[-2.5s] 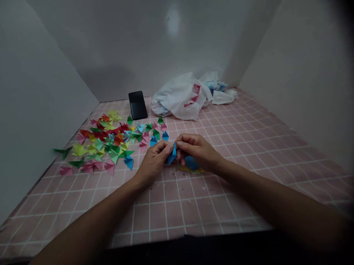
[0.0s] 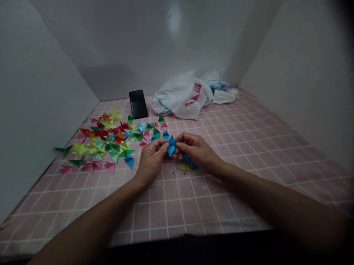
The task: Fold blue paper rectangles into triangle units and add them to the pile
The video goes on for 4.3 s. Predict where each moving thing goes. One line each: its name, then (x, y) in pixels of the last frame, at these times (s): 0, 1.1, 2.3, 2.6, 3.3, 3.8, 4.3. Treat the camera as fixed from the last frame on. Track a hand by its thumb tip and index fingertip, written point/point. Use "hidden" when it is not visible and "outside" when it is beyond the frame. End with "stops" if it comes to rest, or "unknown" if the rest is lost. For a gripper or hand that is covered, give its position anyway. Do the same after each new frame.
blue folded origami paper: (171, 146) (171, 147) (174, 153) (175, 154) (174, 147) stops
left hand: (175, 143)/(171, 146) (175, 144)/(172, 147) (178, 152)/(171, 146) (179, 153)/(174, 147) (172, 145)/(167, 138) (166, 139)/(162, 135) (170, 142)/(169, 143)
right hand: (174, 144)/(175, 144) (173, 148)/(175, 146) (173, 143)/(177, 151) (173, 145)/(178, 155) (176, 146)/(180, 152) stops

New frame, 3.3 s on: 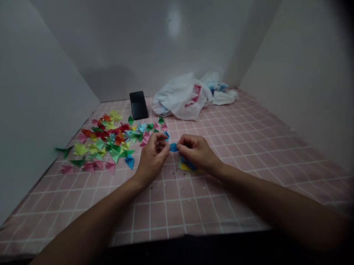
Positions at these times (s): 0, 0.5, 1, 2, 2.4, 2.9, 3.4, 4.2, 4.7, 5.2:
left hand: (172, 146)/(167, 139) (166, 140)/(162, 136) (170, 142)/(169, 144) (168, 141)/(167, 146) (171, 140)/(167, 137) (173, 145)/(168, 143) (172, 146)/(169, 144) (172, 145)/(166, 142) (176, 146)/(174, 147) (181, 150)/(178, 154)
right hand: (176, 146)/(180, 152) (173, 150)/(180, 154) (173, 148)/(181, 153) (174, 150)/(171, 148) (174, 149)/(176, 146) (174, 148)/(176, 143) (174, 147)/(176, 144) (176, 147)/(176, 146) (174, 145)/(179, 148) (174, 143)/(182, 150)

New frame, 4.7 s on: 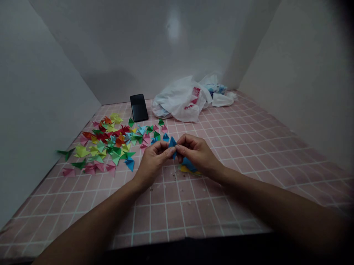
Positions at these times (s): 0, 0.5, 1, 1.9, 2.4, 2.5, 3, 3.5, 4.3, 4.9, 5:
blue folded origami paper: (173, 146) (176, 149) (176, 150) (179, 151) (178, 151) (178, 150) (178, 147) (175, 157) (171, 148) stops
left hand: (176, 148)/(173, 149) (181, 152)/(178, 156) (181, 153)/(176, 158) (182, 155)/(178, 158) (182, 152)/(177, 160) (181, 152)/(177, 158) (180, 150)/(177, 158) (180, 150)/(176, 155) (176, 147)/(174, 147) (176, 150)/(175, 144) (177, 151)/(176, 144)
right hand: (174, 147)/(178, 150) (174, 145)/(182, 152) (178, 138)/(184, 152) (177, 141)/(184, 151) (178, 139)/(184, 152) (176, 139)/(181, 151) (178, 137)/(184, 147) (173, 143)/(181, 156) (172, 151)/(174, 148) stops

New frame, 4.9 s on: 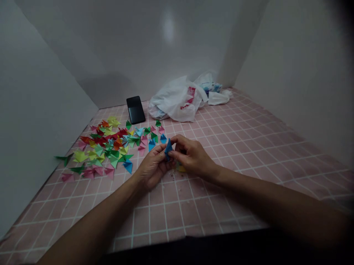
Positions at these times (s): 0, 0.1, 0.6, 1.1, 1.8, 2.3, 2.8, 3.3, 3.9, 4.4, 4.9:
blue folded origami paper: (168, 149) (168, 149) (168, 149) (170, 145) (171, 144) (168, 143) (167, 146) (171, 154) (170, 156) (171, 158) (170, 159)
left hand: (173, 151)/(172, 145) (173, 152)/(172, 145) (172, 151)/(169, 146) (173, 148)/(171, 145) (173, 148)/(171, 153) (165, 145)/(162, 141) (165, 145)/(162, 145) (170, 147)/(168, 149) (169, 148)/(167, 153) (171, 151)/(170, 154) (170, 147)/(168, 155)
right hand: (170, 153)/(167, 147) (170, 152)/(168, 149) (170, 151)/(171, 149) (171, 148)/(175, 149) (170, 144)/(177, 150) (170, 145)/(175, 147) (168, 152)/(174, 154) (169, 147)/(174, 152) (169, 150)/(172, 149) stops

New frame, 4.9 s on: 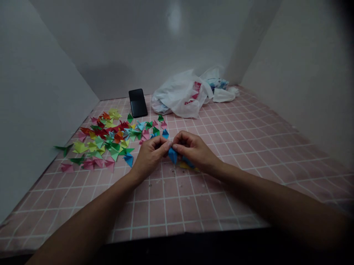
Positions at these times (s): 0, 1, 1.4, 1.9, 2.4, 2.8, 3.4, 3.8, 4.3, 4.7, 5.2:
left hand: (174, 142)/(170, 150) (168, 138)/(166, 146) (172, 142)/(167, 150) (172, 143)/(169, 147) (175, 143)/(173, 147) (175, 144)/(168, 142) (176, 146)/(170, 142) (174, 144)/(169, 146) (176, 145)/(169, 148) (177, 148)/(171, 149) (177, 147)/(170, 145)
right hand: (171, 146)/(176, 146) (167, 153)/(172, 157) (168, 151)/(176, 155) (170, 145)/(176, 151) (171, 145)/(177, 148) (172, 145)/(176, 144) (172, 144)/(175, 145) (173, 145)/(176, 146) (171, 142)/(176, 147) (172, 142)/(177, 144) (172, 143)/(176, 147)

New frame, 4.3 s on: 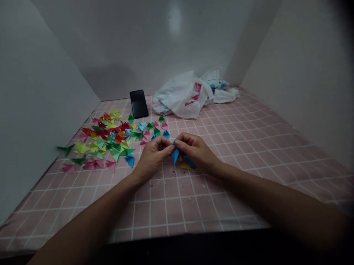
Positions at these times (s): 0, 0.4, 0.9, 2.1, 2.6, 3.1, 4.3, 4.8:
blue folded origami paper: (175, 154) (177, 156) (176, 155) (175, 146) (173, 146) (168, 140) (167, 144) (168, 150)
left hand: (177, 146)/(170, 148) (178, 148)/(172, 149) (178, 147)/(171, 145) (179, 148)/(171, 154) (175, 145)/(167, 152) (161, 132)/(161, 140) (170, 139)/(164, 148) (173, 145)/(166, 153)
right hand: (172, 142)/(177, 147) (173, 143)/(178, 144) (172, 143)/(177, 147) (176, 138)/(182, 147) (173, 141)/(180, 150) (172, 141)/(179, 149) (175, 140)/(174, 139) (172, 151)/(167, 153)

